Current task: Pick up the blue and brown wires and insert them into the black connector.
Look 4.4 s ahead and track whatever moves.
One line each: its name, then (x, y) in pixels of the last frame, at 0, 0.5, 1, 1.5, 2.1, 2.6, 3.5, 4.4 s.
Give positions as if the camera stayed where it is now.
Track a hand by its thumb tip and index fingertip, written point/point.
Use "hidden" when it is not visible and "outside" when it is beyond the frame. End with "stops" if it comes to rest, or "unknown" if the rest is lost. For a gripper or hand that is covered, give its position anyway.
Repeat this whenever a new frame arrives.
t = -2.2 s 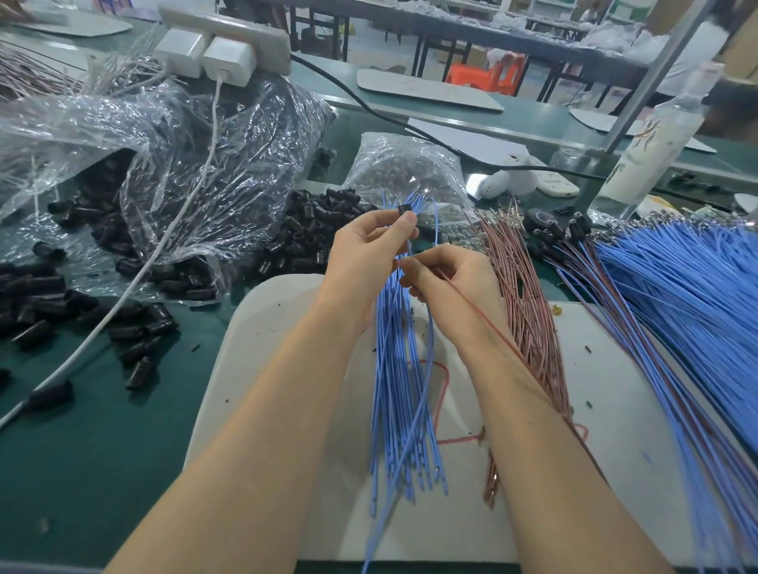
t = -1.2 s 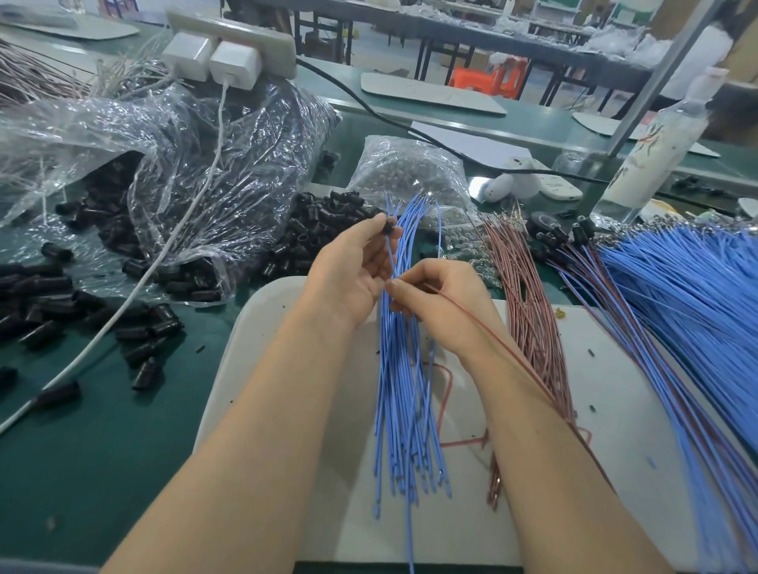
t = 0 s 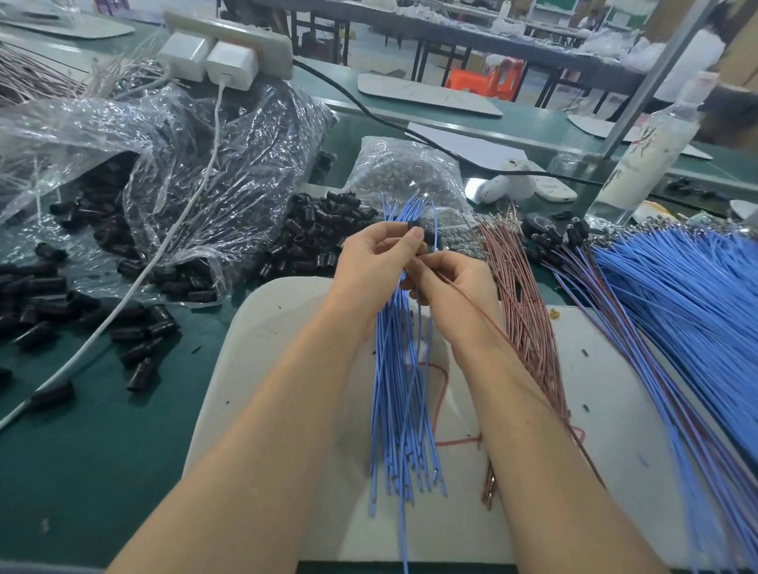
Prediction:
black connector: (417, 227) (395, 224) (424, 249) (439, 259) (444, 261) (438, 258) (452, 274) (437, 269)
blue wire: (400, 408) (393, 415) (392, 417) (391, 418) (389, 420) (388, 421) (381, 425) (365, 421)
brown wire: (509, 343) (562, 323) (564, 313) (549, 326) (553, 321) (558, 318) (565, 318) (607, 321)
left hand: (418, 231)/(421, 235) (397, 229)/(398, 227) (424, 253)/(433, 239) (439, 261)/(446, 246) (445, 264)/(452, 247) (435, 262)/(442, 250) (453, 276)/(456, 262) (441, 272)/(448, 265)
right hand: (406, 258)/(403, 268) (461, 233)/(445, 219) (483, 216)/(450, 235) (470, 233)/(443, 236) (470, 234)/(442, 269) (473, 230)/(438, 257) (478, 236)/(442, 246) (498, 232)/(491, 235)

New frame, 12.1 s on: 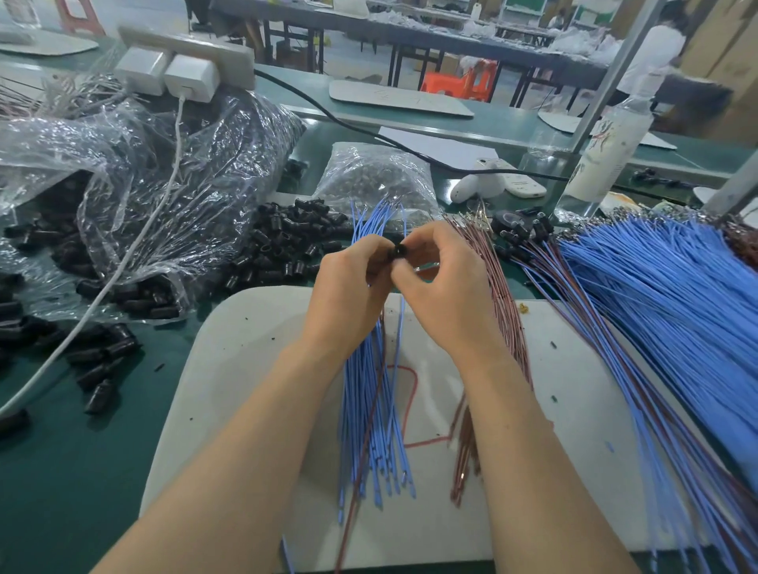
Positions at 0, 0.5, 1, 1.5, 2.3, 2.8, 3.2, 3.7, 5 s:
black connector: (398, 251) (391, 256) (388, 252) (391, 252) (390, 255) (384, 256) (390, 258) (403, 264) (379, 252)
blue wire: (285, 550) (291, 554) (296, 557) (296, 559) (299, 562) (298, 564) (301, 559) (286, 567) (301, 541)
brown wire: (372, 408) (374, 413) (376, 421) (375, 420) (374, 428) (372, 428) (377, 429) (391, 435) (365, 424)
left hand: (389, 269)/(402, 262) (390, 261)/(391, 263) (386, 259)/(387, 261) (387, 260)/(387, 264) (383, 261)/(385, 264) (377, 261)/(378, 264) (377, 259)/(381, 255) (395, 272)/(405, 265) (377, 261)/(386, 249)
right hand: (402, 254)/(407, 234) (453, 273)/(435, 260) (420, 273)/(413, 250) (441, 267)/(447, 249) (412, 250)/(411, 245) (408, 252)/(401, 246) (411, 253)/(405, 247) (422, 263)/(417, 253) (418, 240)/(415, 241)

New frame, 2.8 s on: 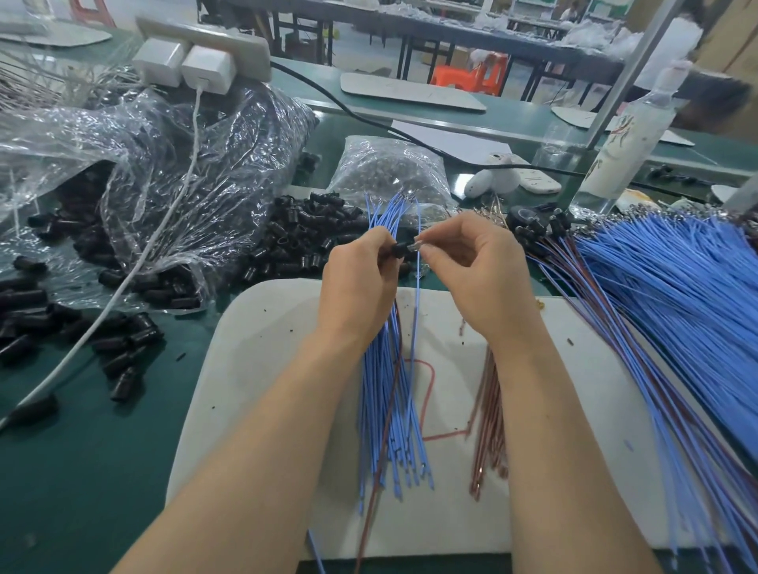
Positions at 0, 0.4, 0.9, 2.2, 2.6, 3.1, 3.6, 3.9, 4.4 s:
black connector: (400, 250) (406, 252) (420, 258) (396, 245) (399, 246) (344, 201) (344, 217) (350, 218) (360, 221)
blue wire: (315, 550) (318, 546) (304, 553) (318, 529) (320, 523) (286, 567) (328, 411) (334, 402) (338, 406)
brown wire: (387, 420) (392, 421) (406, 428) (380, 417) (379, 413) (362, 402) (340, 394) (346, 391) (355, 389)
small metal clip: (416, 245) (423, 248) (435, 255) (428, 241) (421, 239) hidden hidden hidden hidden
left hand: (393, 254)/(395, 257) (394, 253)/(398, 249) (412, 266)/(422, 260) (393, 255)/(403, 242) (395, 256)/(410, 241) (347, 205)/(355, 188) (342, 213)/(363, 215) (350, 216)/(369, 218) (358, 220)/(377, 224)
right hand: (426, 246)/(419, 239) (429, 247)/(423, 241) (439, 257)/(435, 248) (436, 234)/(434, 235) (430, 241)/(426, 230) (457, 270)/(454, 241) (443, 264)/(437, 236) (458, 258)/(439, 234) (476, 253)/(458, 236)

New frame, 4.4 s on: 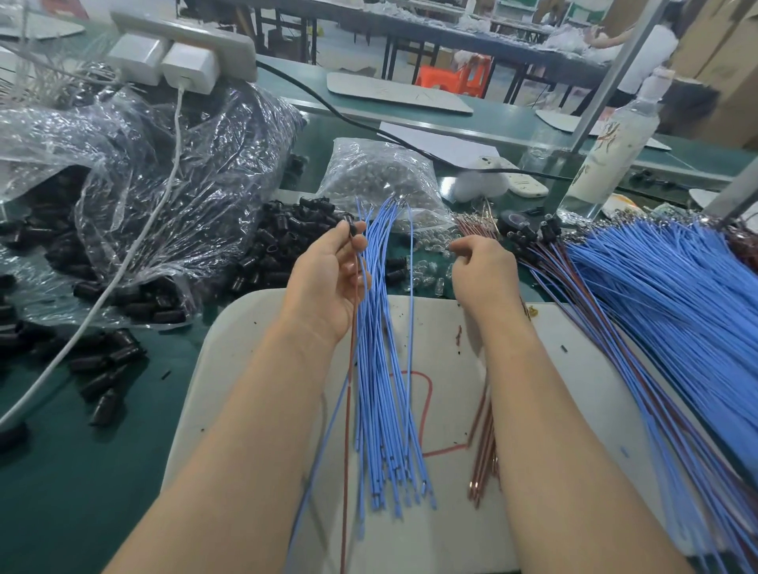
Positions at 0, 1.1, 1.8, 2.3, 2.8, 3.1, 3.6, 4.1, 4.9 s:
black connector: (352, 228) (376, 237) (380, 243) (376, 235) (377, 232) (380, 243) (396, 256) (384, 246) (390, 253)
blue wire: (330, 420) (303, 559) (303, 557) (286, 335) (285, 338) (294, 332) (297, 330) (277, 342) (293, 333)
brown wire: (348, 402) (326, 432) hidden hidden (292, 567) (293, 567) (293, 567) (300, 329) (298, 334)
small metal clip: hidden hidden hidden hidden hidden (428, 268) (427, 263) (418, 272) (440, 254)
left hand: (349, 226)/(369, 231) (374, 246)/(386, 232) (373, 255)/(396, 238) (376, 248)/(389, 230) (375, 239)/(375, 229) (384, 249)/(380, 237) (393, 263)/(397, 247) (386, 250)/(386, 240) (384, 260)/(397, 246)
right hand: (468, 258)/(450, 241) (461, 264)/(451, 251) (466, 256)/(451, 238) (427, 263)/(421, 252) (420, 297)/(424, 290) (430, 269)/(427, 264) (432, 246)/(441, 248) (415, 271)/(420, 272) (426, 249)/(423, 254)

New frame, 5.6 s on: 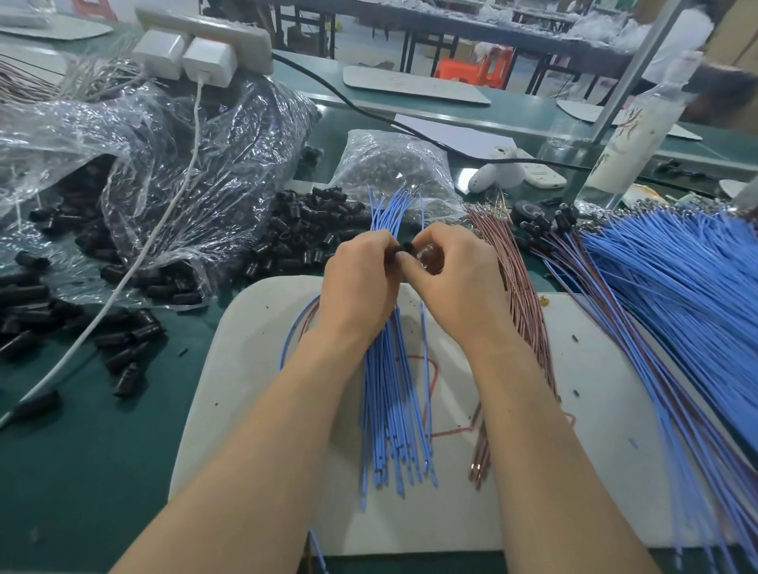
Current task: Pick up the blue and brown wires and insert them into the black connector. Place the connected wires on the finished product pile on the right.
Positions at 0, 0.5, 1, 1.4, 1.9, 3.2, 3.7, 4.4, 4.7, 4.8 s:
blue wire: (291, 333) (312, 320) (299, 328) (284, 330) (271, 334) hidden hidden hidden hidden hidden
brown wire: (307, 323) (309, 321) (312, 319) (298, 318) (281, 332) hidden hidden hidden hidden hidden
small metal clip: (432, 237) (417, 233) (414, 243) (424, 249) (419, 254) hidden hidden hidden hidden hidden
black connector: hidden hidden hidden hidden hidden hidden hidden hidden (382, 220) (395, 233)
left hand: (389, 253)/(396, 257) (396, 245)/(400, 245) (390, 247)/(395, 254) (401, 261)/(409, 246) (411, 265)/(417, 260) (619, 191)/(626, 193) (572, 219)/(583, 214) (263, 206)/(271, 193) (368, 209)/(381, 224) (385, 222)/(395, 232)
right hand: (399, 251)/(413, 248) (424, 238)/(424, 221) (423, 240)/(419, 241) (430, 246)/(424, 242) (423, 253)/(420, 246) (684, 302)/(669, 312) (590, 258)/(586, 249) (348, 249)/(342, 236) (392, 229)/(382, 211) (404, 241)/(392, 225)

